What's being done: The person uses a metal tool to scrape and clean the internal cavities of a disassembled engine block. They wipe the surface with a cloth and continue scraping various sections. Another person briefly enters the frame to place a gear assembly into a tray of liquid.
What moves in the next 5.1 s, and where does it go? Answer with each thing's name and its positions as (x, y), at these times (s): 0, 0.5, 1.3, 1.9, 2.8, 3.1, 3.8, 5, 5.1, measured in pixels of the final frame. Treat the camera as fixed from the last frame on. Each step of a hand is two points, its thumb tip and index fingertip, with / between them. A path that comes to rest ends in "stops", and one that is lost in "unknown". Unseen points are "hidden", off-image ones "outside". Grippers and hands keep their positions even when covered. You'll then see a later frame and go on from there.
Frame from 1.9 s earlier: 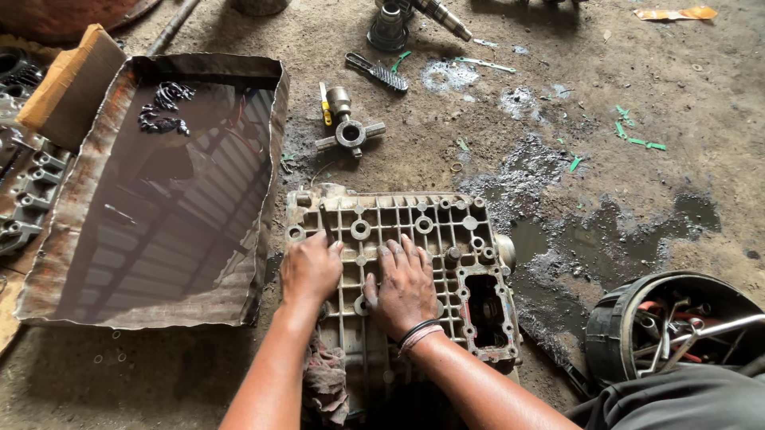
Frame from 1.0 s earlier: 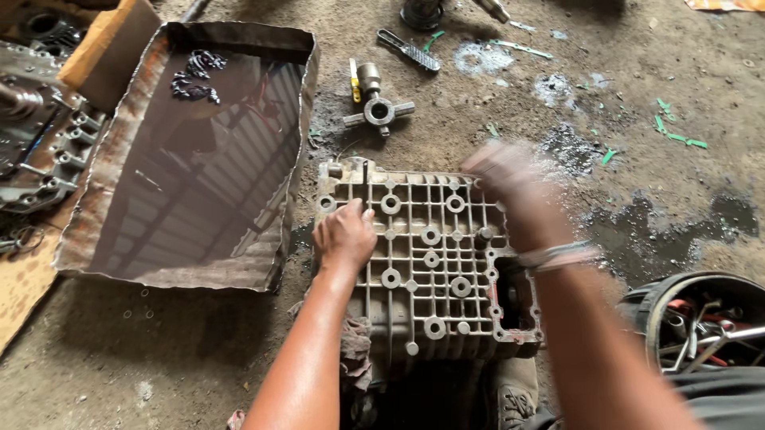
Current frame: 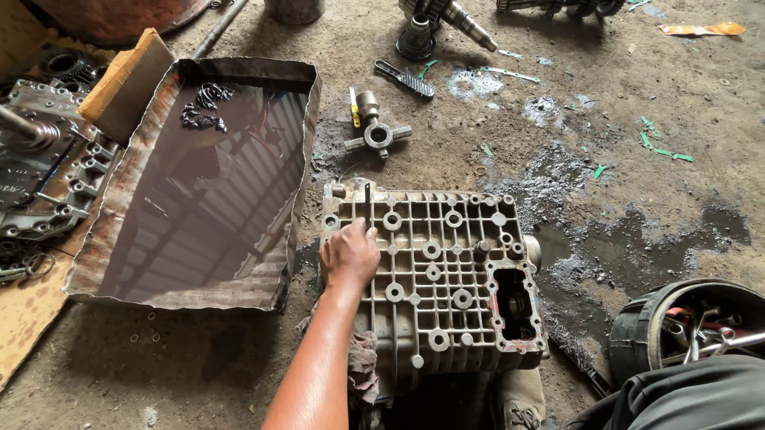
thin dark metal scraper: (367, 209) (370, 209) (357, 225) (352, 221) (364, 213) (365, 216) (354, 209) (355, 216) (363, 213)
left hand: (372, 230)/(365, 239) (373, 229)/(368, 237) (368, 239)/(361, 234) (362, 225)/(358, 221) (371, 218)/(364, 219) (371, 234)/(366, 233) (352, 219)/(343, 226) (369, 231)/(359, 234) (369, 228)/(361, 232)
right hand: outside (504, 40)/(505, 64) (401, 272)/(415, 240) stops

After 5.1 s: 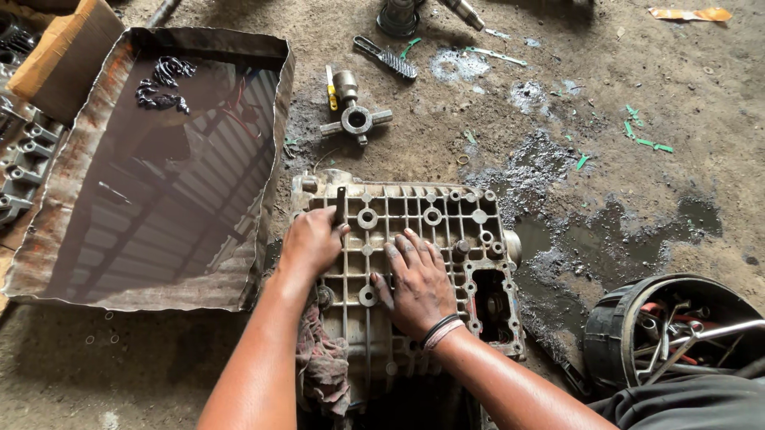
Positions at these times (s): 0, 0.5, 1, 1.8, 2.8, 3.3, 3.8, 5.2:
thin dark metal scraper: (339, 210) (349, 210) (348, 213) (331, 211) (319, 241) (308, 242) (296, 242) (308, 237)
left hand: (346, 226)/(337, 230) (339, 226)/(344, 211) (351, 244)/(341, 234) (346, 236)/(333, 237) (342, 230)/(327, 233) unknown

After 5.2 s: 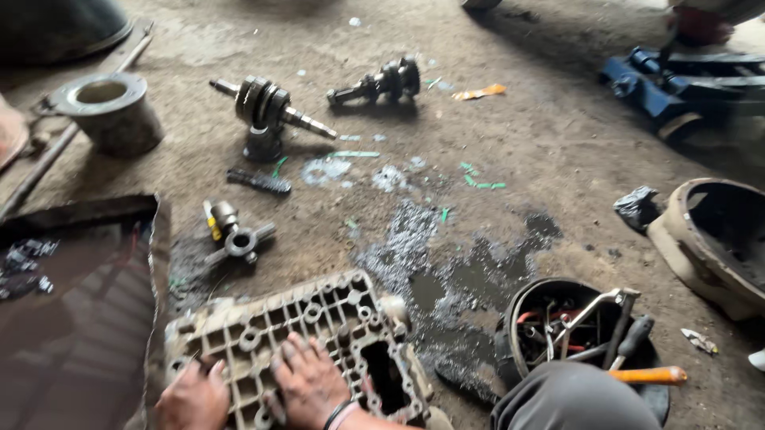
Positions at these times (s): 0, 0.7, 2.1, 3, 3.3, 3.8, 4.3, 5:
left hand: (218, 364)/(207, 364) (228, 361)/(213, 361) (228, 373)/(218, 372) (219, 368)/(206, 381) (220, 368)/(208, 377) (227, 368)/(218, 387) (218, 362)/(213, 381) (218, 360)/(214, 381)

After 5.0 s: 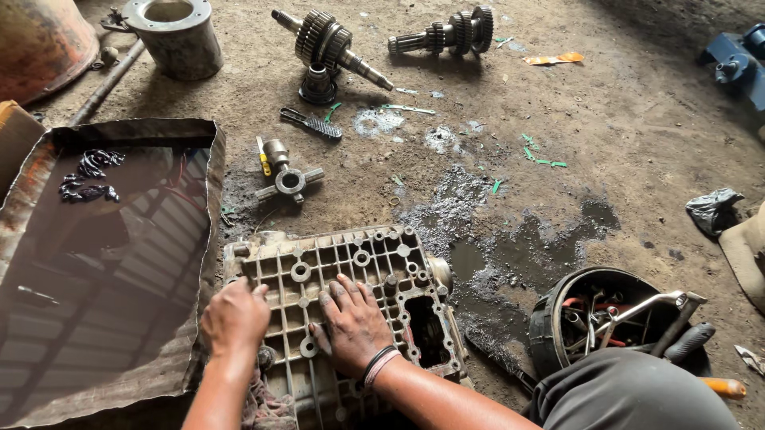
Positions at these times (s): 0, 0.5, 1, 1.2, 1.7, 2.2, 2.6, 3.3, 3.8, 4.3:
thin dark metal scraper: (253, 284) (265, 278) (265, 282) (268, 280) (251, 264) (274, 277) (265, 282) (272, 261) (277, 273) (276, 275)
left hand: (267, 285)/(262, 304) (271, 289)/(265, 303) (272, 288)/(265, 300) (270, 290)/(267, 300) (273, 278)/(265, 285) (277, 282)/(275, 291) (270, 282)/(267, 294) (288, 270)/(282, 273) (291, 282)/(289, 280) (277, 284)/(283, 289)

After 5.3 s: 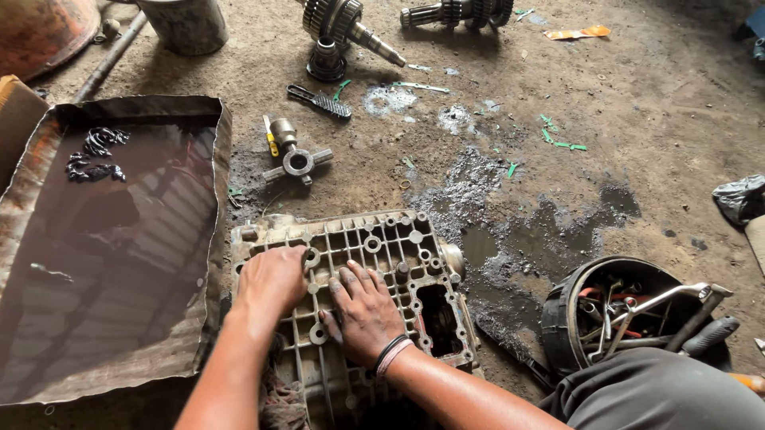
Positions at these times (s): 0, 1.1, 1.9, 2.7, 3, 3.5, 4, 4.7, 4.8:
thin dark metal scraper: (304, 257) (278, 269) (287, 270) (284, 271) (277, 273) (285, 279) (277, 275) (303, 265) (298, 266)

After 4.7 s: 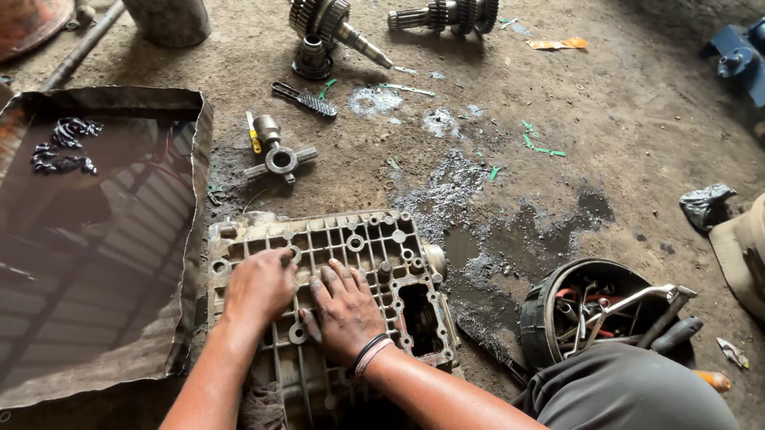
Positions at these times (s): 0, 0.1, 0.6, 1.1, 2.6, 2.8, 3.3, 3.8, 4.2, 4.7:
thin dark metal scraper: (287, 258) (281, 258) (273, 257) (285, 256) (275, 261) (270, 256) (265, 253) (280, 259) (259, 256) (248, 254)
left hand: (285, 266)/(281, 259) (282, 265)/(279, 264) (273, 262)/(272, 268) (281, 264)/(280, 259) (286, 266)/(280, 263) (276, 263)/(275, 265) (275, 260)/(270, 270) (262, 262)/(273, 269) (266, 261)/(266, 266) (269, 259)/(269, 270)

